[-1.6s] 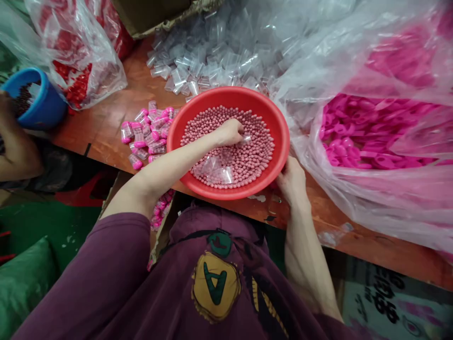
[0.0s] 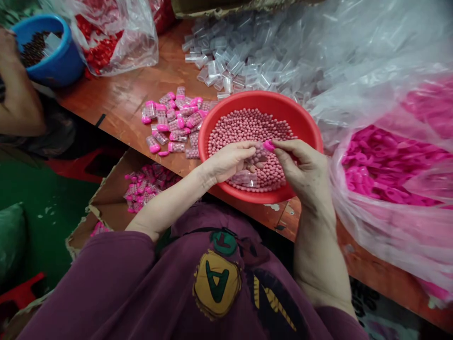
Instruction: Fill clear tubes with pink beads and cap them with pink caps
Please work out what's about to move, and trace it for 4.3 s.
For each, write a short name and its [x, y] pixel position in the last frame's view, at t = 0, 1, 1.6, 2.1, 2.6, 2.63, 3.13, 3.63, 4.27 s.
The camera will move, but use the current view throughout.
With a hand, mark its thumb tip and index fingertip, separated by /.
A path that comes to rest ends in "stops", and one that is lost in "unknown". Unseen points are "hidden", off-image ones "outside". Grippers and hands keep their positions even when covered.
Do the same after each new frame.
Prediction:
clear plastic tube: [258, 154] [251, 159] [257, 171] [255, 154] [256, 160] [254, 161] hidden hidden hidden
pink flip cap: [269, 146] [257, 149] [269, 169] [259, 145] [259, 150] [258, 150] hidden hidden hidden
clear plastic tube: hidden hidden hidden hidden hidden hidden [229, 167] [234, 147] [277, 155]
left hand: [260, 148]/[266, 149] [262, 150]/[261, 152] [278, 165]/[269, 170] [259, 149]/[263, 147] [261, 153]/[268, 150] [261, 152]/[268, 149] [210, 108]/[207, 108] [231, 146]/[235, 145] [273, 166]/[281, 161]
right hand: [273, 149]/[267, 143] [265, 155]/[257, 152] [269, 126]/[236, 134] [247, 163]/[260, 129] [245, 162]/[254, 146] [243, 162]/[252, 145] [254, 160]/[246, 152] [248, 168]/[241, 159] [291, 185]/[290, 178]

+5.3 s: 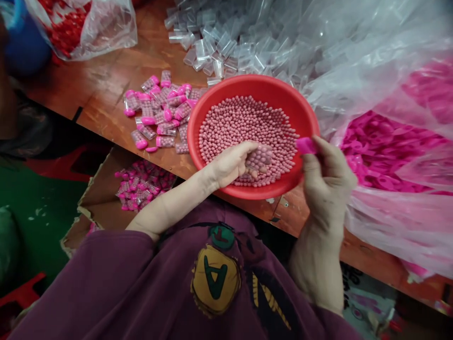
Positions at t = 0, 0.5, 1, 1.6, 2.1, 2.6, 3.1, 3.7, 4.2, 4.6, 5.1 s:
clear plastic tube: [259, 158] [249, 164] [254, 162] stops
pink flip cap: [306, 145] [261, 153] [266, 150] [270, 154] [277, 145] [267, 151] [275, 145] [263, 147] stops
left hand: [259, 143]/[274, 149] [259, 152]/[259, 159] [265, 153]/[259, 157] [262, 163]/[260, 158] [266, 157]/[265, 155] [257, 163]/[266, 157] [252, 165]/[264, 152] [270, 151]/[269, 154] [264, 151]/[267, 154] [265, 153]/[271, 154] [267, 149]/[266, 155]
right hand: [304, 155]/[310, 136] [268, 160]/[262, 151] [269, 162]/[264, 153] [276, 159]/[271, 150] [283, 153]/[275, 145] [275, 157]/[269, 152] [281, 150]/[278, 144] [271, 151]/[266, 145] [267, 153]/[264, 151] [267, 156]/[266, 153] [266, 156]/[262, 153]

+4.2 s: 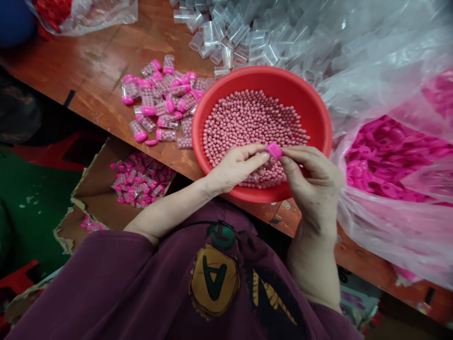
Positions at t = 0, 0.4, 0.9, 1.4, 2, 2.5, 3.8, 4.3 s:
clear plastic tube: [265, 160] [266, 161] [264, 161] [264, 161] [273, 171] [266, 157] hidden hidden
pink flip cap: [275, 150] [275, 152] [272, 151] [274, 154] [290, 171] [271, 146] hidden hidden
left hand: [274, 153]/[277, 156] [275, 155]/[282, 157] [278, 151]/[276, 157] [282, 153]/[273, 157] [293, 169]/[290, 174] [288, 150]/[278, 158] [252, 145]/[258, 146] [259, 142]/[258, 146]
right hand: [278, 156]/[274, 153] [278, 158]/[276, 155] [276, 158]/[272, 155] [317, 145]/[285, 139] [355, 121]/[294, 109] [255, 162]/[267, 132] [267, 147]/[264, 146] [361, 146]/[356, 140]

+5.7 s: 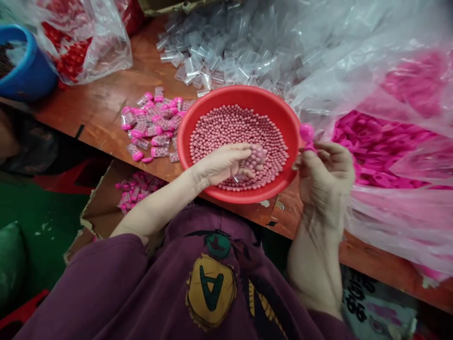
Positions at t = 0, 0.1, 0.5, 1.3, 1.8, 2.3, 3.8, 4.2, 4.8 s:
clear plastic tube: [255, 156] [252, 159] [235, 159] [237, 155] [234, 157] [237, 169] hidden hidden hidden
pink flip cap: [307, 140] [277, 134] [239, 146] [243, 138] [236, 145] [246, 162] hidden hidden hidden
clear plastic tube: hidden hidden hidden hidden hidden hidden [220, 162] [224, 163] [236, 153]
left hand: [256, 151]/[265, 152] [251, 153]/[260, 152] [238, 153]/[244, 152] [237, 158]/[251, 148] [239, 152]/[245, 152] [250, 162]/[248, 166] [172, 109]/[154, 84] [218, 165]/[223, 166] unknown
right hand: [301, 151]/[313, 144] [280, 145]/[280, 137] [245, 155]/[243, 147] [250, 146]/[248, 141] [243, 153]/[237, 151] [249, 130]/[233, 137] [238, 149]/[233, 144] [232, 166]/[231, 170] [309, 169]/[302, 165]

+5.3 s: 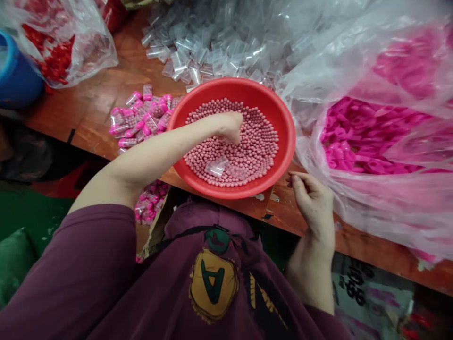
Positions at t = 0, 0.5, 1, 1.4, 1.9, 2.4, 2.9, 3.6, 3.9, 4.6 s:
clear plastic tube: [237, 139] [240, 144] [253, 147] [248, 153] [238, 169] [238, 165] [228, 151] [234, 155] [230, 157] [230, 155]
handful of pink caps: hidden hidden [344, 150] [342, 147] [317, 154] [312, 154] [306, 153] [279, 166] stops
pink flip cap: hidden hidden hidden hidden hidden hidden [306, 148] [245, 143] [241, 147] [239, 145]
left hand: [233, 144]/[234, 143] [231, 143]/[235, 145] [247, 156]/[253, 152] [256, 168]/[251, 152] [246, 182]/[236, 164] [246, 176]/[242, 160] [234, 158]/[238, 147] [237, 150]/[239, 151] [233, 147]/[234, 150] [232, 148]/[236, 150]
right hand: [292, 177]/[286, 173] [289, 182]/[282, 181] [340, 160]/[333, 157] [326, 146]/[354, 140] [303, 165]/[302, 155] [316, 152]/[314, 146] [304, 152]/[306, 144] [245, 146]/[250, 139] [241, 148]/[244, 142] [241, 148]/[242, 139]

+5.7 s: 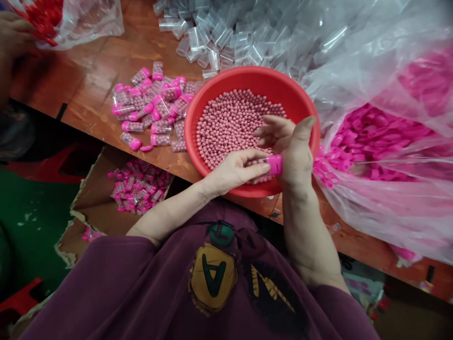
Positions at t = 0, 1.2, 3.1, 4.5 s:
clear plastic tube: [260, 169] [218, 107] hidden hidden
pink flip cap: [275, 165] [223, 87] hidden hidden
clear plastic tube: hidden [230, 163] [288, 144] [243, 149]
pink flip cap: hidden hidden [321, 155] [250, 137]
left hand: [283, 163]/[271, 161] [213, 83]/[223, 84] [285, 141]/[289, 138] [261, 140]/[256, 140]
right hand: [313, 116]/[257, 119] [211, 126]/[217, 77] [311, 164]/[310, 160] [260, 151]/[250, 139]

